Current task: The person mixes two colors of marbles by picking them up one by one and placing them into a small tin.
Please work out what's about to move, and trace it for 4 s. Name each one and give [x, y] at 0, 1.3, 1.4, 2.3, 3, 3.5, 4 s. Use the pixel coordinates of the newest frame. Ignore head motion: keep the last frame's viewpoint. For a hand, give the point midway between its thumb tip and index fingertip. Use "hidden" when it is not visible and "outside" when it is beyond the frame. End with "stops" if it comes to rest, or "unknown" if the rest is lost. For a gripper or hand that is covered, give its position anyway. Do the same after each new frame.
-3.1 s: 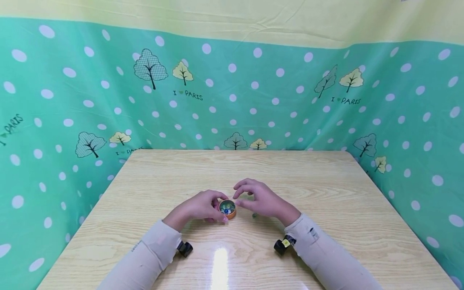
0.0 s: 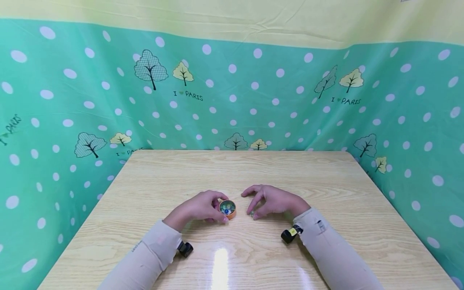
green glass marble: [252, 214] [248, 206] [247, 206] [240, 202] [235, 204] stops
right hand: [248, 217] [243, 208] [242, 207] [235, 203] [230, 205] stops

